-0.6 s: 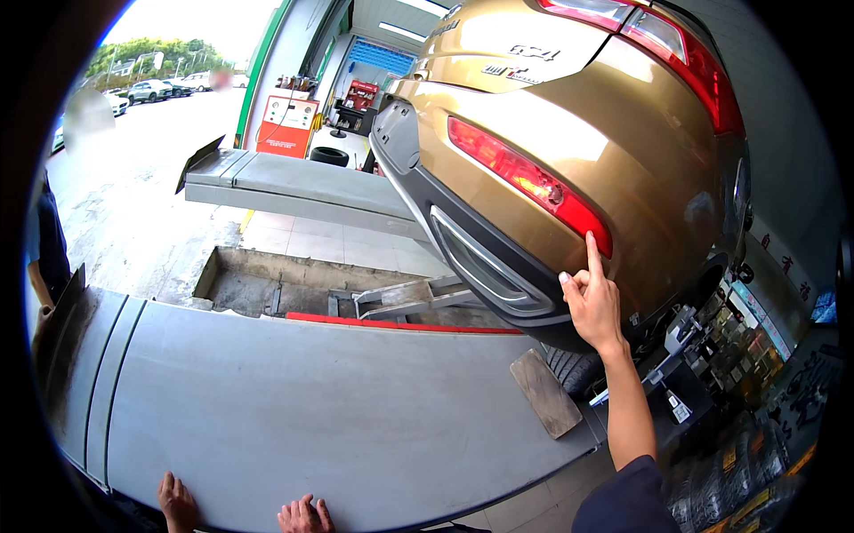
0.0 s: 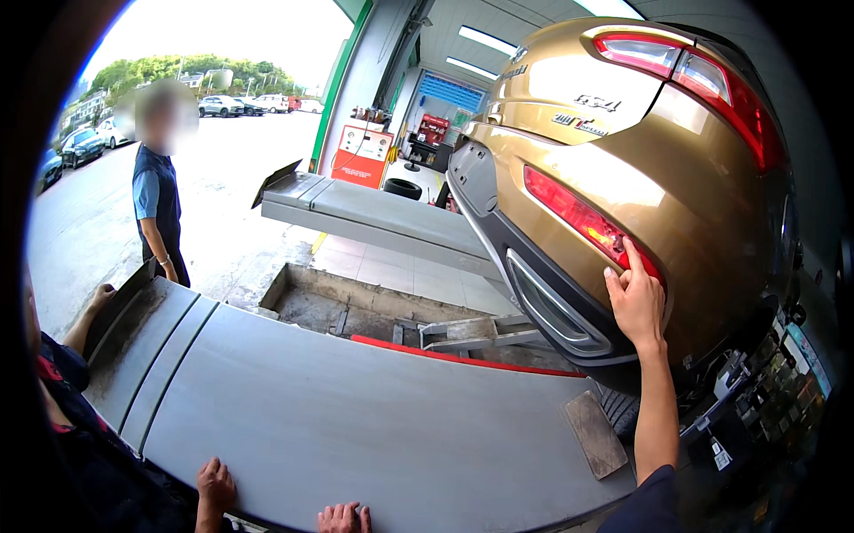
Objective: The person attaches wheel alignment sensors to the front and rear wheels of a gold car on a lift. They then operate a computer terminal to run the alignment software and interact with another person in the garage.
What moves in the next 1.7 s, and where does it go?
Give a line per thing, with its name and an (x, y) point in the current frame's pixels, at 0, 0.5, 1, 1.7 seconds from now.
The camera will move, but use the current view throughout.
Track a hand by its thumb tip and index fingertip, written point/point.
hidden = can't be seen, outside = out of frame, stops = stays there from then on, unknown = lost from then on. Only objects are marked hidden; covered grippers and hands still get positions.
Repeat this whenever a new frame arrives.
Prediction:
left hand: (366, 528)/(353, 512) (360, 518)/(351, 507) (355, 522)/(348, 514) (350, 512)/(341, 494)
right hand: (615, 275)/(632, 245) (616, 257)/(626, 237) (642, 335)/(651, 312) (644, 371)/(652, 355)

